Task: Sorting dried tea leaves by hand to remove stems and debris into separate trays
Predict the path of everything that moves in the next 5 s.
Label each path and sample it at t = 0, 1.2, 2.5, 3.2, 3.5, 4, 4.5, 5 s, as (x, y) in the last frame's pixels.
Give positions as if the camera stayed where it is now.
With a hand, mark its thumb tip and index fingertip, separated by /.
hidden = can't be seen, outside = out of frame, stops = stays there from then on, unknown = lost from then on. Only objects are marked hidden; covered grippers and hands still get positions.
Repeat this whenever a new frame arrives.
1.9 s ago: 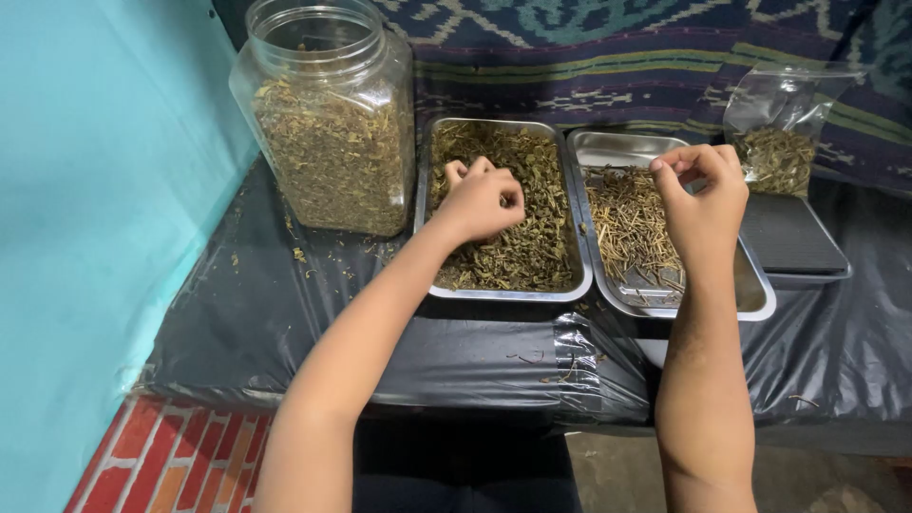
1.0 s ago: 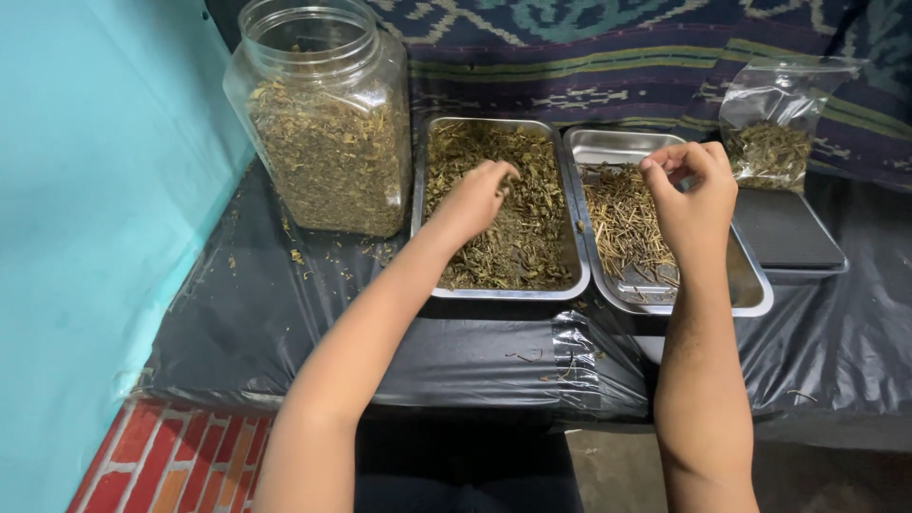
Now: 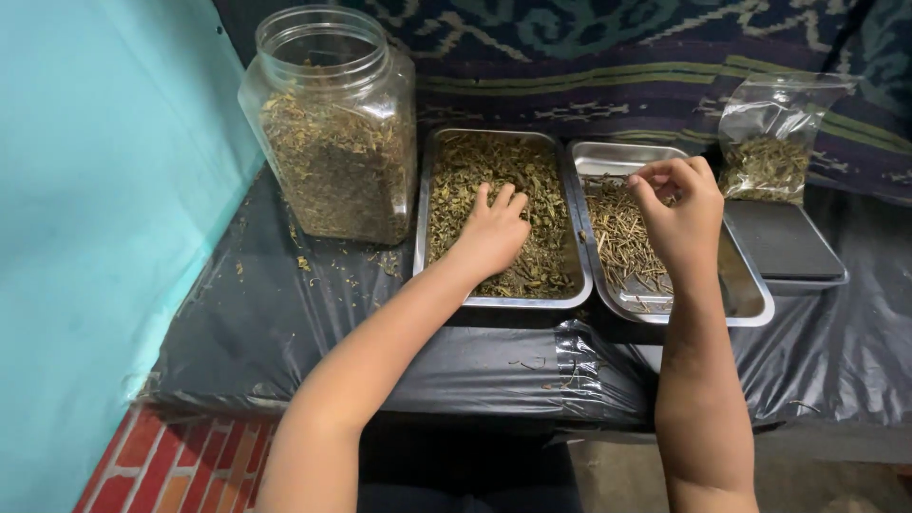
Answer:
left hand: (513, 247)/(517, 240) (519, 230)/(527, 231) (487, 282)/(503, 273) (538, 218)/(534, 217) (548, 219)/(543, 200) (487, 248)/(506, 258) (497, 203)/(510, 184) (483, 210)/(500, 206)
right hand: (631, 182)/(638, 175) (648, 199)/(653, 177) (636, 184)/(662, 187) (578, 203)/(588, 207) (552, 221)/(554, 213) (642, 188)/(650, 183) (639, 195)/(667, 194) (631, 196)/(656, 188)

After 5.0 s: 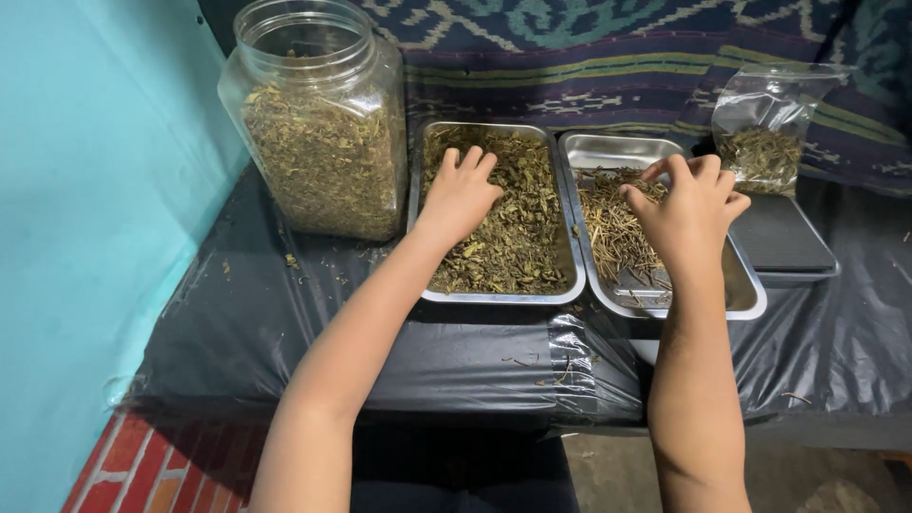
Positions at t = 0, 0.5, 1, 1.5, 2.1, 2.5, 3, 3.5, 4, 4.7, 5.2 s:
left hand: (475, 205)/(492, 201) (521, 205)/(513, 199) (551, 208)/(537, 208) (545, 208)/(534, 205) (461, 182)/(470, 164) (506, 210)/(533, 188) (516, 175)/(500, 141) (534, 188)/(507, 159) (524, 178)/(529, 168) (516, 295)/(557, 220) (521, 271)/(540, 191)
right hand: (625, 190)/(649, 182) (595, 197)/(605, 192) (559, 213)/(561, 208) (563, 204)/(567, 192) (626, 196)/(628, 166) (625, 192)/(632, 162) (620, 193)/(627, 165) (617, 197)/(621, 167) (617, 189)/(627, 165) stops

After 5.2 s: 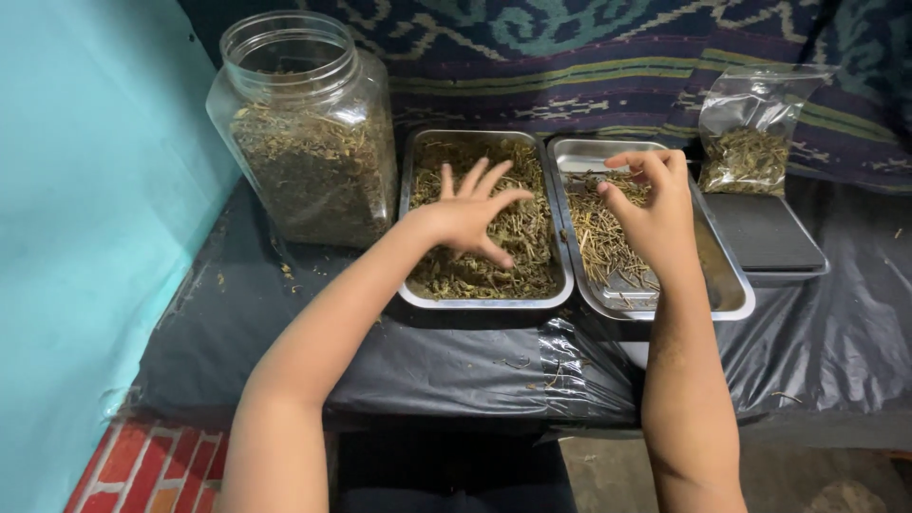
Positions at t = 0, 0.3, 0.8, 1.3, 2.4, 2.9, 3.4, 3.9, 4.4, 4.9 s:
small tea stem: hidden hidden (561, 209) (602, 185) hidden hidden hidden hidden hidden hidden
left hand: (512, 274)/(529, 195) (520, 253)/(528, 249) (558, 221)/(550, 207) (548, 213)/(542, 205) (537, 211)/(531, 210) (501, 251)/(497, 244) (524, 239)/(514, 243) (466, 247)/(463, 246) (472, 239)/(467, 243) (511, 220)/(500, 220)
right hand: (601, 188)/(611, 165) (602, 190)/(610, 165) (570, 214)/(567, 203) (613, 193)/(622, 195) (586, 212)/(589, 207) (608, 209)/(619, 179) (531, 238)/(540, 229) (542, 246)/(545, 233) (543, 242)/(545, 224) (520, 235)/(522, 230)

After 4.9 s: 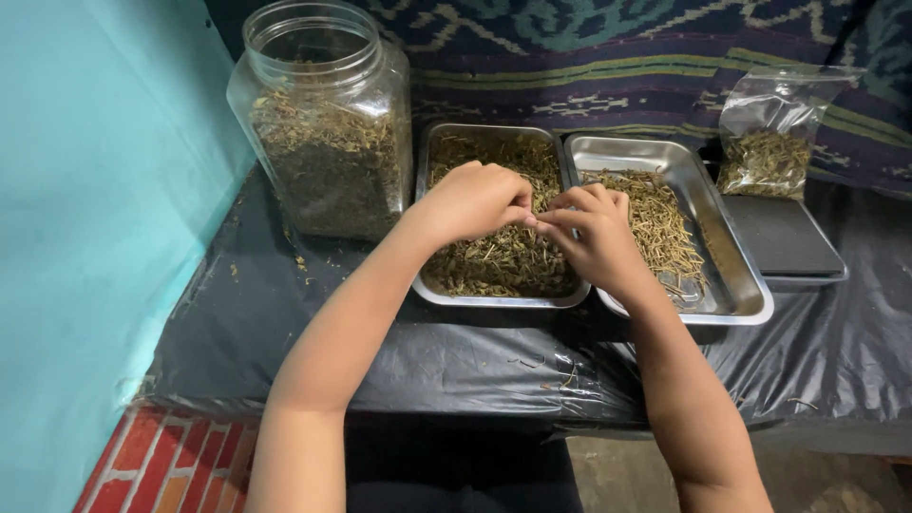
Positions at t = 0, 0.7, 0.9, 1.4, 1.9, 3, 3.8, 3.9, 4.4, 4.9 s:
small tea stem: hidden hidden (518, 210) (557, 218) hidden hidden hidden hidden hidden hidden
left hand: (530, 217)/(517, 217) (497, 225)/(495, 224) (518, 210)/(510, 214) (551, 222)/(540, 211) (504, 211)/(501, 201) (556, 203)/(542, 212) (508, 182)/(502, 181) (502, 194)/(507, 185) (514, 189)/(507, 183) (546, 207)/(538, 207)
right hand: (538, 233)/(539, 227) (622, 201)/(642, 172) (605, 200)/(614, 191) (559, 223)/(564, 213) (650, 199)/(667, 164) (564, 215)/(566, 207) (630, 187)/(649, 162) (627, 188)/(644, 162) (625, 188)/(643, 165) (560, 216)/(560, 203)

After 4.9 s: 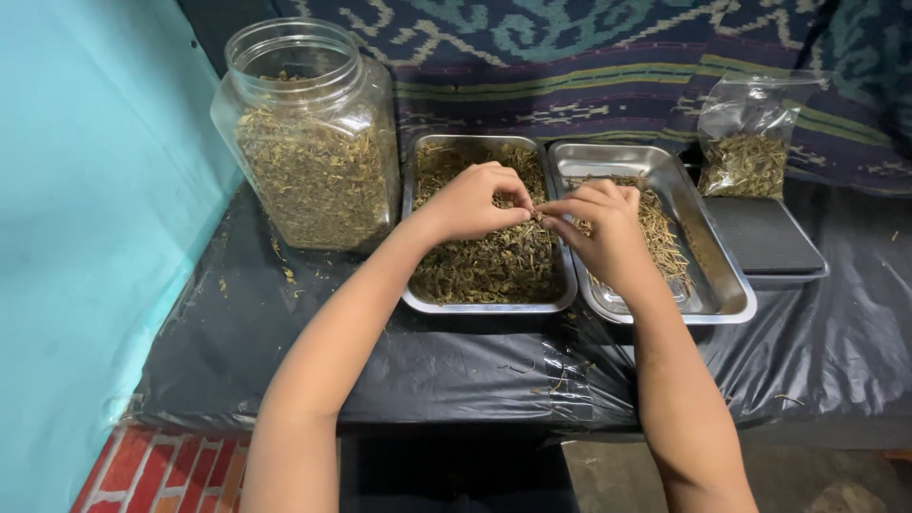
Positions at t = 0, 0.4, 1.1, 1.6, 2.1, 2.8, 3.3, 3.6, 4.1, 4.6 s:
small tea stem: (536, 214) (583, 188) hidden hidden hidden hidden hidden hidden hidden hidden
small tea stem: hidden hidden hidden (482, 204) (538, 226) hidden hidden hidden hidden hidden
left hand: (529, 215)/(522, 215) (522, 204)/(520, 205) (507, 190)/(498, 189) (481, 204)/(472, 204) (536, 235)/(523, 238) (473, 214)/(472, 225) (539, 199)/(558, 173) (493, 187)/(505, 164) (500, 207)/(514, 206) (482, 217)/(484, 214)
right hand: (544, 223)/(543, 210) (600, 189)/(597, 193) (599, 202)/(604, 194) (621, 201)/(632, 169) (544, 229)/(549, 221) (644, 190)/(679, 182) (556, 219)/(561, 215) (633, 211)/(631, 178) (612, 204)/(625, 155) (601, 209)/(614, 159)

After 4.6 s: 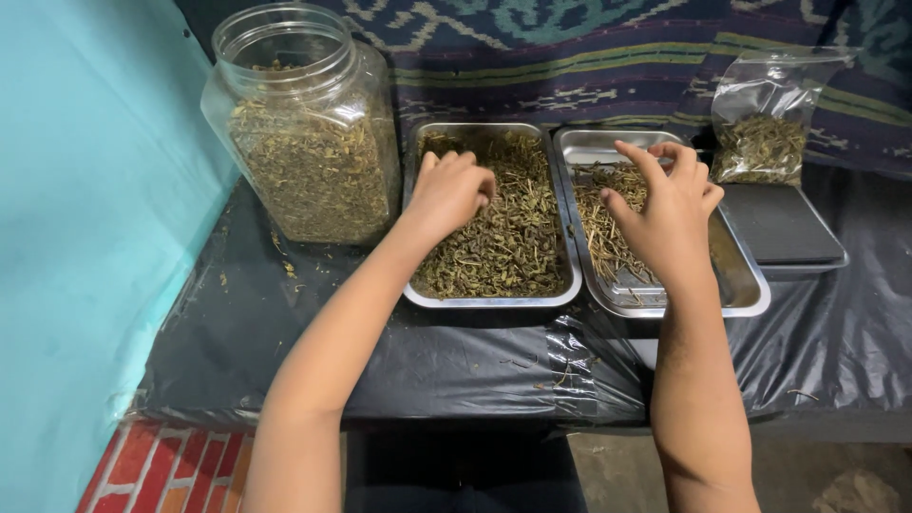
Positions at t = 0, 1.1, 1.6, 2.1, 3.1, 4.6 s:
small tea stem: hidden (536, 189) (575, 201) hidden hidden hidden
left hand: (484, 207)/(486, 204) (533, 188)/(530, 191) (573, 208)/(570, 203) (483, 205)/(488, 197) (520, 215)/(503, 220) (483, 230)/(487, 225)
right hand: (605, 199)/(619, 146) (589, 193)/(593, 162) (575, 208)/(574, 195) (626, 208)/(639, 194) (539, 220)/(543, 213) (576, 203)/(576, 184)

